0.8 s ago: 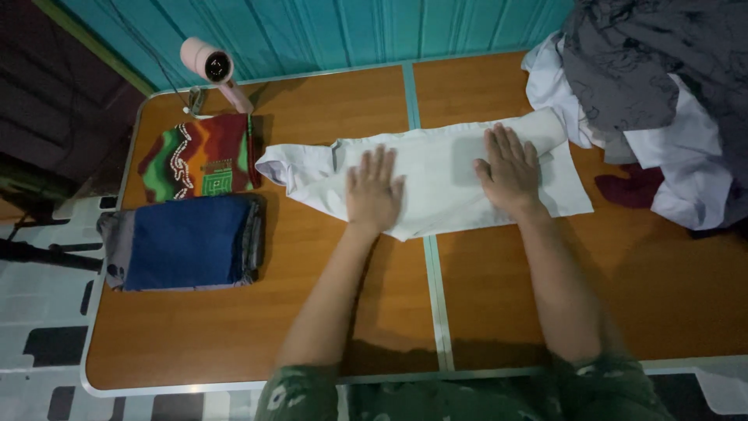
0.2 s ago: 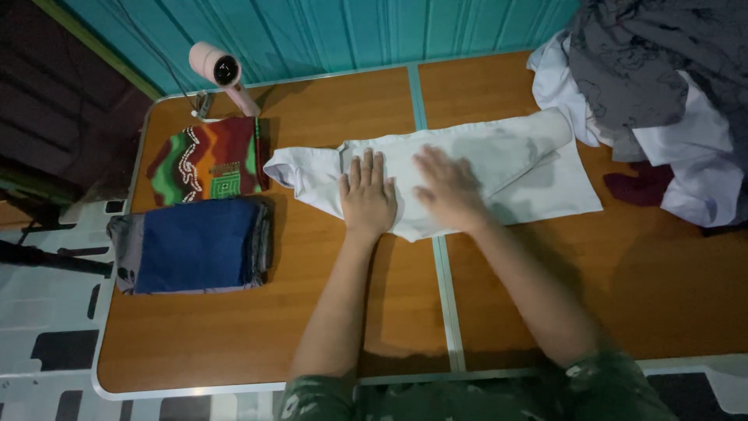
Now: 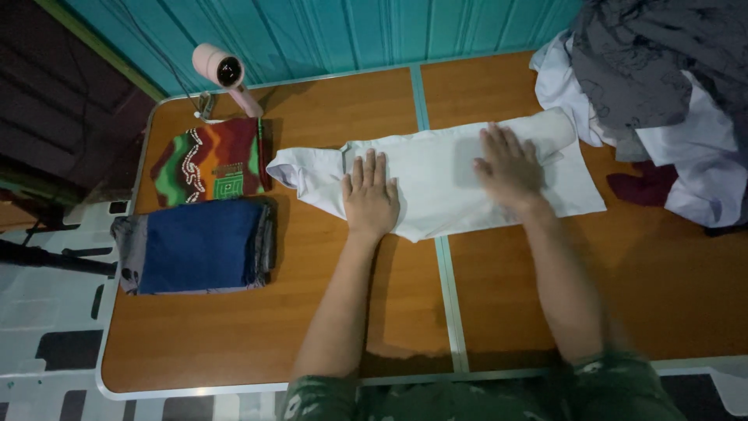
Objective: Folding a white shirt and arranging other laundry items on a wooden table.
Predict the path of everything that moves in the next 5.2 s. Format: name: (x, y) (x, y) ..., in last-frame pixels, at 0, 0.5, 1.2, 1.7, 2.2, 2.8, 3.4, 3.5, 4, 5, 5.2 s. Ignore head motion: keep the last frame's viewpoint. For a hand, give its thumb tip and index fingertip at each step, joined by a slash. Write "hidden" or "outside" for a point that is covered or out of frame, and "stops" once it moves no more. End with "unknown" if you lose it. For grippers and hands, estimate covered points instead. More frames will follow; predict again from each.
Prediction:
left hand: (392, 183)/(378, 155) (392, 182)/(374, 156) (465, 213)/(458, 191) (425, 227)/(430, 198) (426, 233)/(418, 197) (414, 183)/(399, 156) (414, 187)/(397, 157) (413, 186)/(397, 156) (405, 185)/(392, 156) stops
right hand: (470, 163)/(481, 131) (420, 200)/(419, 166) (484, 167)/(498, 136) (482, 167)/(497, 136) (482, 166)/(496, 135) (482, 166)/(496, 134) (466, 169)/(477, 137) (476, 165)/(488, 132) (429, 191)/(436, 155) (484, 161)/(502, 130) (453, 173)/(466, 142)

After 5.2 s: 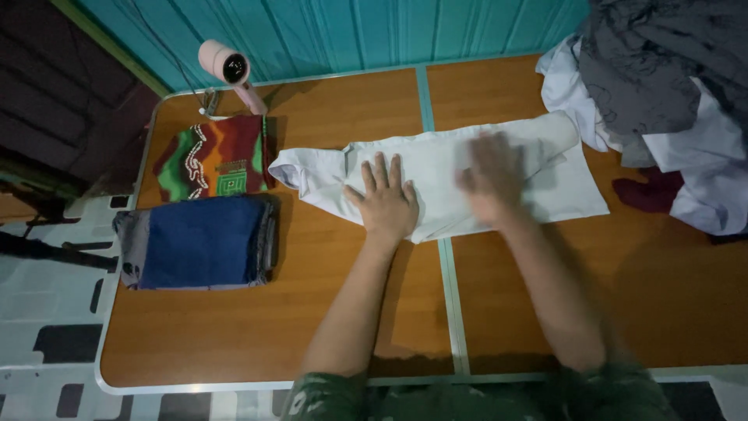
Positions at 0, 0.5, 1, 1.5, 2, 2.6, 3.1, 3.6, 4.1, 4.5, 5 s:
left hand: (408, 184)/(392, 155) (407, 185)/(392, 155) (408, 184)/(392, 154) (409, 185)/(392, 154) (404, 184)/(388, 154) (463, 181)/(453, 148) (385, 184)/(365, 158) stops
right hand: (457, 174)/(471, 142) (479, 165)/(495, 132) (426, 191)/(432, 156) (454, 179)/(459, 152) (483, 163)/(493, 134) (484, 164)/(496, 134) (472, 168)/(483, 138) (467, 169)/(483, 135) (408, 201)/(410, 165) (478, 165)/(496, 134) (443, 181)/(454, 147)

